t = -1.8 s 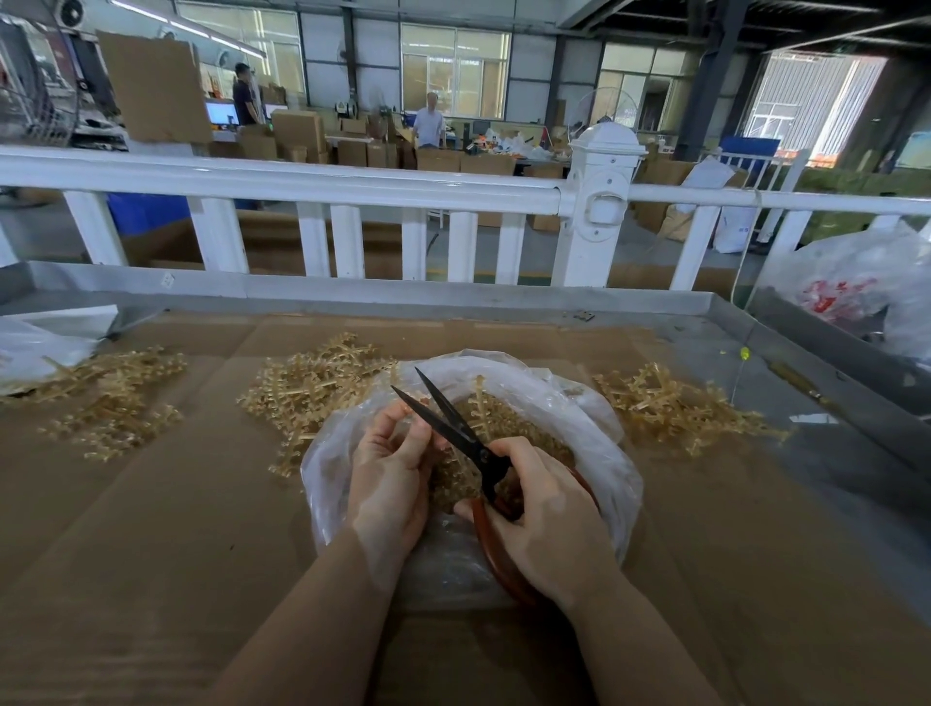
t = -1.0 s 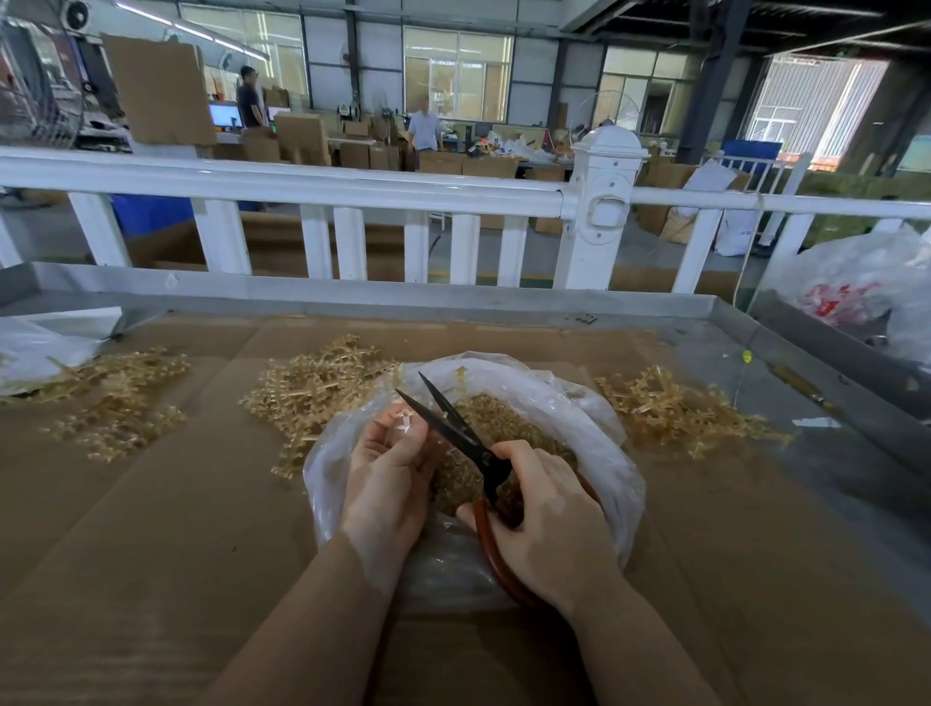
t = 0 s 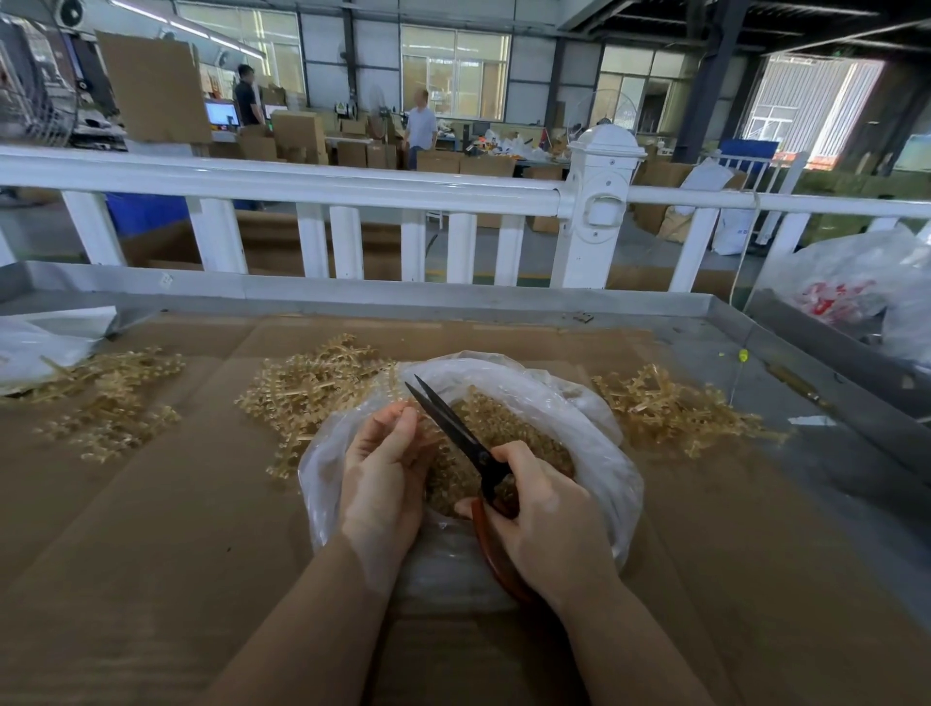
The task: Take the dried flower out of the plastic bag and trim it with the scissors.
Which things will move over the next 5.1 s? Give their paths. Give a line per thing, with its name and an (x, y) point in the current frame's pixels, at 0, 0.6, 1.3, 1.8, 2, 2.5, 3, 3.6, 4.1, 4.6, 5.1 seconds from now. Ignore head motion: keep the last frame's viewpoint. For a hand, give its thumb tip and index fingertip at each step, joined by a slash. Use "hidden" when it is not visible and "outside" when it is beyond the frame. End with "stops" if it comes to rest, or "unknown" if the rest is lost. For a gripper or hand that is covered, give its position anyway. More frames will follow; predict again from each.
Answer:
black scissors with red-brown handles: (487, 464) (490, 459) (490, 456) (484, 466) (485, 467) (487, 465) (490, 462) (494, 447) (494, 448) (500, 439) (504, 438)
golden dried flower sprig: (423, 425) (426, 430) (427, 433) (424, 437) (426, 438) (424, 440) (417, 422) (424, 408) stops
left hand: (420, 414)/(413, 407) (418, 409)/(422, 413) (417, 410)/(411, 421) (414, 415)/(396, 427) (420, 415)/(399, 430) (422, 416)/(410, 426) (428, 417)/(431, 406) (437, 409)/(448, 402) (440, 410)/(448, 405) (425, 406)/(434, 386) (446, 424)/(431, 387)
right hand: (451, 499)/(486, 455) (454, 498)/(489, 449) (454, 500)/(489, 450) (447, 509)/(478, 459) (445, 508)/(478, 460) (448, 498)/(481, 456) (452, 497)/(486, 457) (459, 482)/(485, 441) (458, 479)/(486, 439) (471, 471)/(504, 425) (478, 471)/(509, 428)

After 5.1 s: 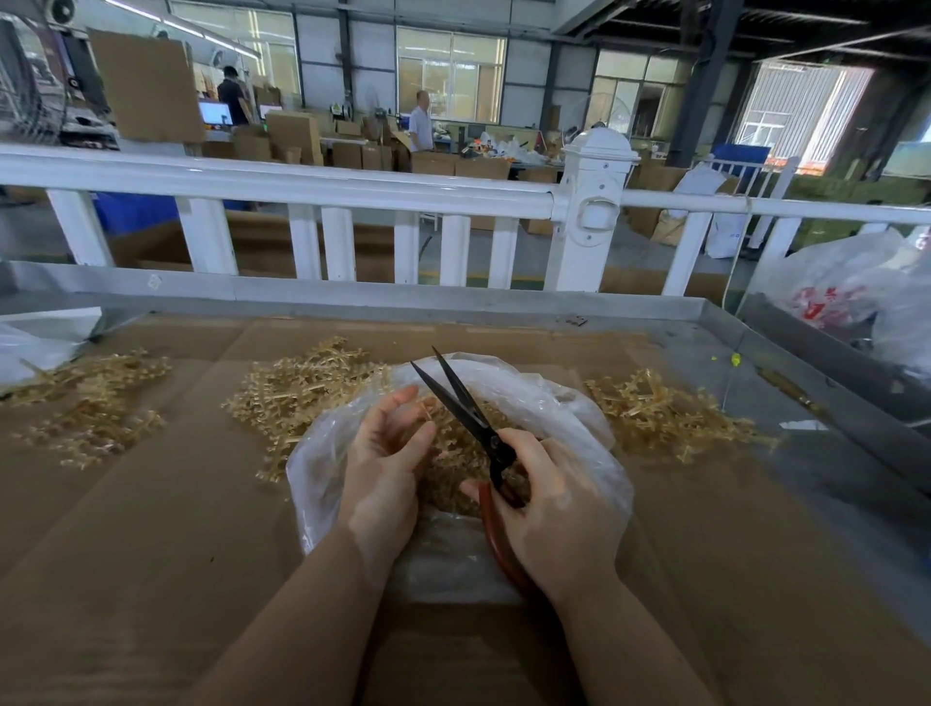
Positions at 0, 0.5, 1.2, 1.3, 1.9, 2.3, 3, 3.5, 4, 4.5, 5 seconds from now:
black scissors with red-brown handles: (496, 444) (513, 438) (516, 438) (515, 438) (499, 445) (494, 445) (502, 445) (520, 434) (498, 449) (478, 461) (482, 457)
golden dried flower sprig: (419, 410) (434, 404) (429, 399) (429, 399) (428, 415) (436, 416) (454, 420) (449, 401) (425, 407) stops
left hand: (437, 429)/(422, 393) (429, 441)/(428, 390) (430, 441)/(414, 378) (432, 440)/(416, 381) (445, 446)/(430, 389) (442, 436)/(433, 391) (444, 442)/(455, 405) (448, 448)/(448, 398) (430, 437)/(420, 402) (416, 427)/(412, 394) (421, 430)/(414, 392)
right hand: (470, 478)/(501, 434) (478, 463)/(510, 426) (478, 464)/(513, 427) (475, 464)/(513, 427) (467, 473)/(499, 438) (464, 477)/(494, 435) (471, 478)/(502, 435) (485, 463)/(518, 428) (467, 480)/(500, 439) (450, 499)/(477, 449) (454, 494)/(480, 447)

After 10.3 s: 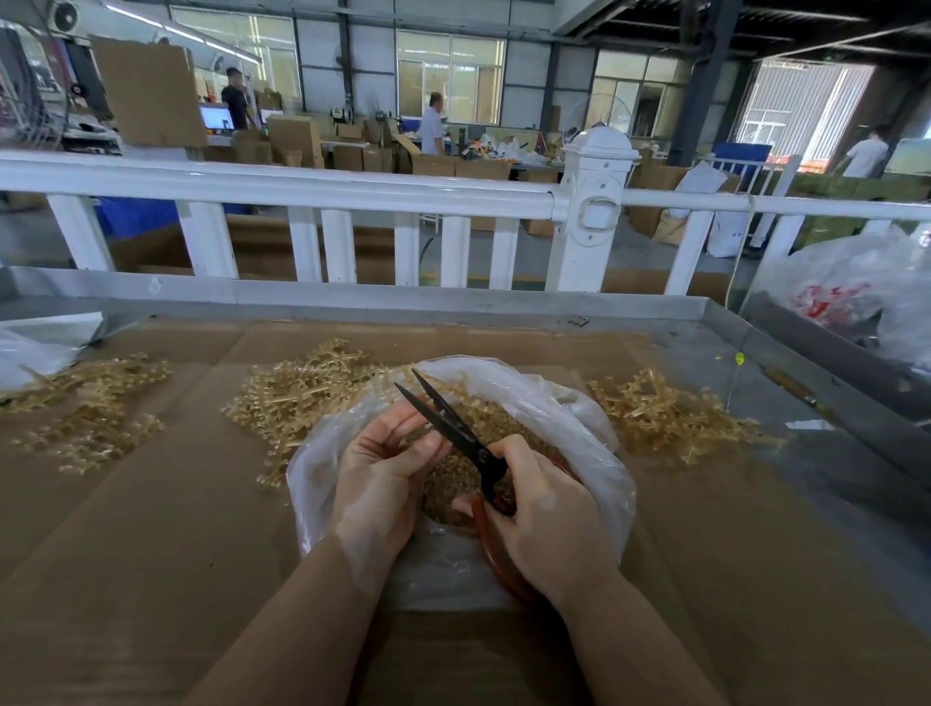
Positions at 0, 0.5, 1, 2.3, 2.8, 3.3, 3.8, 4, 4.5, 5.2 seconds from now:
golden dried flower sprig: (423, 415) (425, 417) (423, 418) (430, 426) (425, 430) (427, 436) (434, 439) (433, 443) (435, 444) (440, 449)
left hand: (438, 444)/(433, 401) (439, 447)/(427, 408) (439, 444)/(427, 410) (429, 429)/(425, 412) (415, 427)/(417, 408) (419, 432)/(423, 413) (429, 434)/(431, 418) (431, 435)/(431, 419) (431, 435)/(435, 423) (442, 437)/(438, 429)

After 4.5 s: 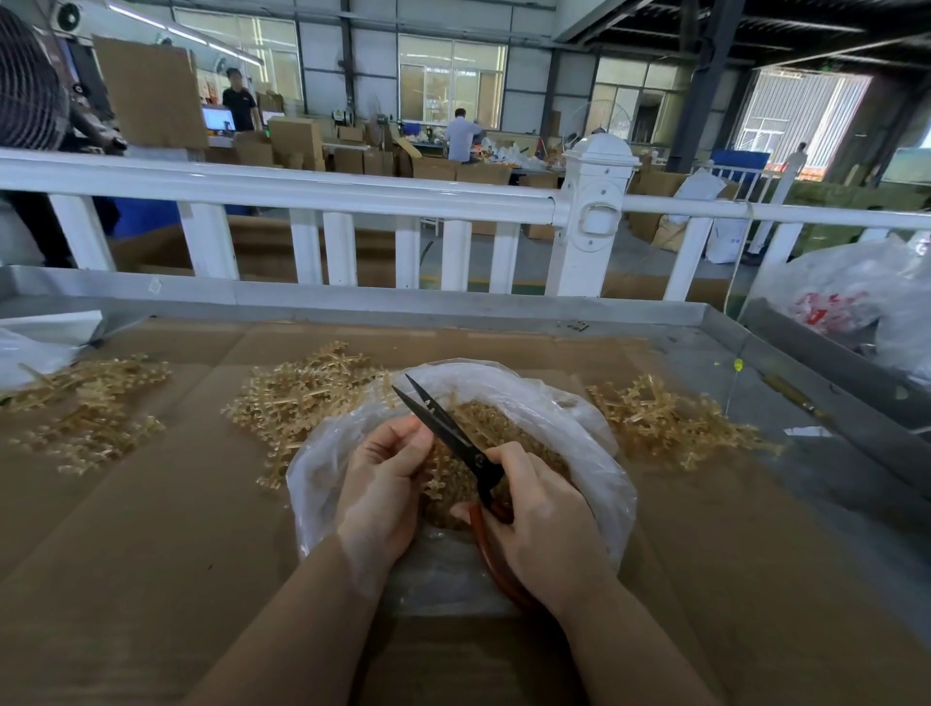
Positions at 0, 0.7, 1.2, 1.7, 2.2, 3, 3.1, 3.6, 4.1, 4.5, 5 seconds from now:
black scissors with red-brown handles: (482, 466) (481, 466) (495, 398) (512, 376) (569, 361) (512, 402) (529, 387) (530, 394) (512, 400) (504, 441) (496, 458)
golden dried flower sprig: (436, 447) (442, 451) (454, 431) (484, 395) (506, 379) (463, 414) (467, 412) (475, 420) (462, 422) (424, 425) (397, 424)
left hand: (432, 437)/(437, 425) (444, 440)/(439, 431) (446, 415)/(446, 407) (438, 361)/(500, 389) (475, 375)/(473, 385) (484, 441)/(474, 430) (482, 436)/(475, 424) (495, 431)/(491, 428) (481, 443)/(434, 441) (443, 423)/(434, 423) (416, 415)/(384, 431)
right hand: (448, 495)/(476, 455) (459, 488)/(477, 449) (468, 425)/(479, 392) (493, 394)/(503, 370) (535, 398)/(551, 367) (491, 428)/(490, 397) (499, 419)/(509, 386) (486, 426)/(512, 391) (476, 434)/(493, 403) (469, 469)/(492, 437) (472, 496)/(494, 448)

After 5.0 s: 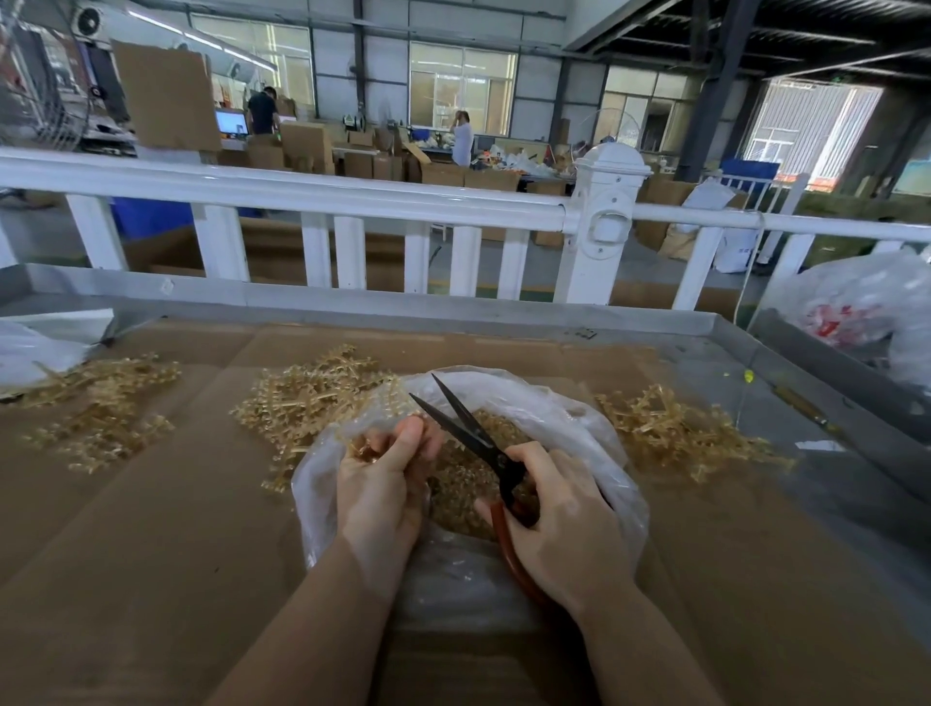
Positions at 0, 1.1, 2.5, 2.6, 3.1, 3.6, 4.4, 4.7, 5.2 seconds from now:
black scissors with red-brown handles: (503, 466) (514, 452) (502, 478) (502, 477) (502, 475) (507, 471) (510, 467) (524, 454) (527, 452)
golden dried flower sprig: (404, 429) (419, 436) (387, 430) (387, 430) (392, 421) (390, 421) (397, 432) (419, 438) (459, 453)
left hand: (424, 421)/(391, 437) (443, 442)/(423, 418) (416, 430)/(392, 405) (414, 428)/(389, 407) (418, 426)/(387, 394) (409, 415)/(377, 391) (399, 407)/(413, 389) (449, 431)/(447, 420) (493, 439)/(493, 450)
right hand: (478, 504)/(501, 456) (482, 479)/(506, 445) (470, 515)/(492, 471) (471, 517)/(493, 472) (473, 512)/(496, 470) (474, 510)/(500, 465) (477, 507)/(502, 463) (489, 484)/(513, 446) (512, 480)/(516, 445)

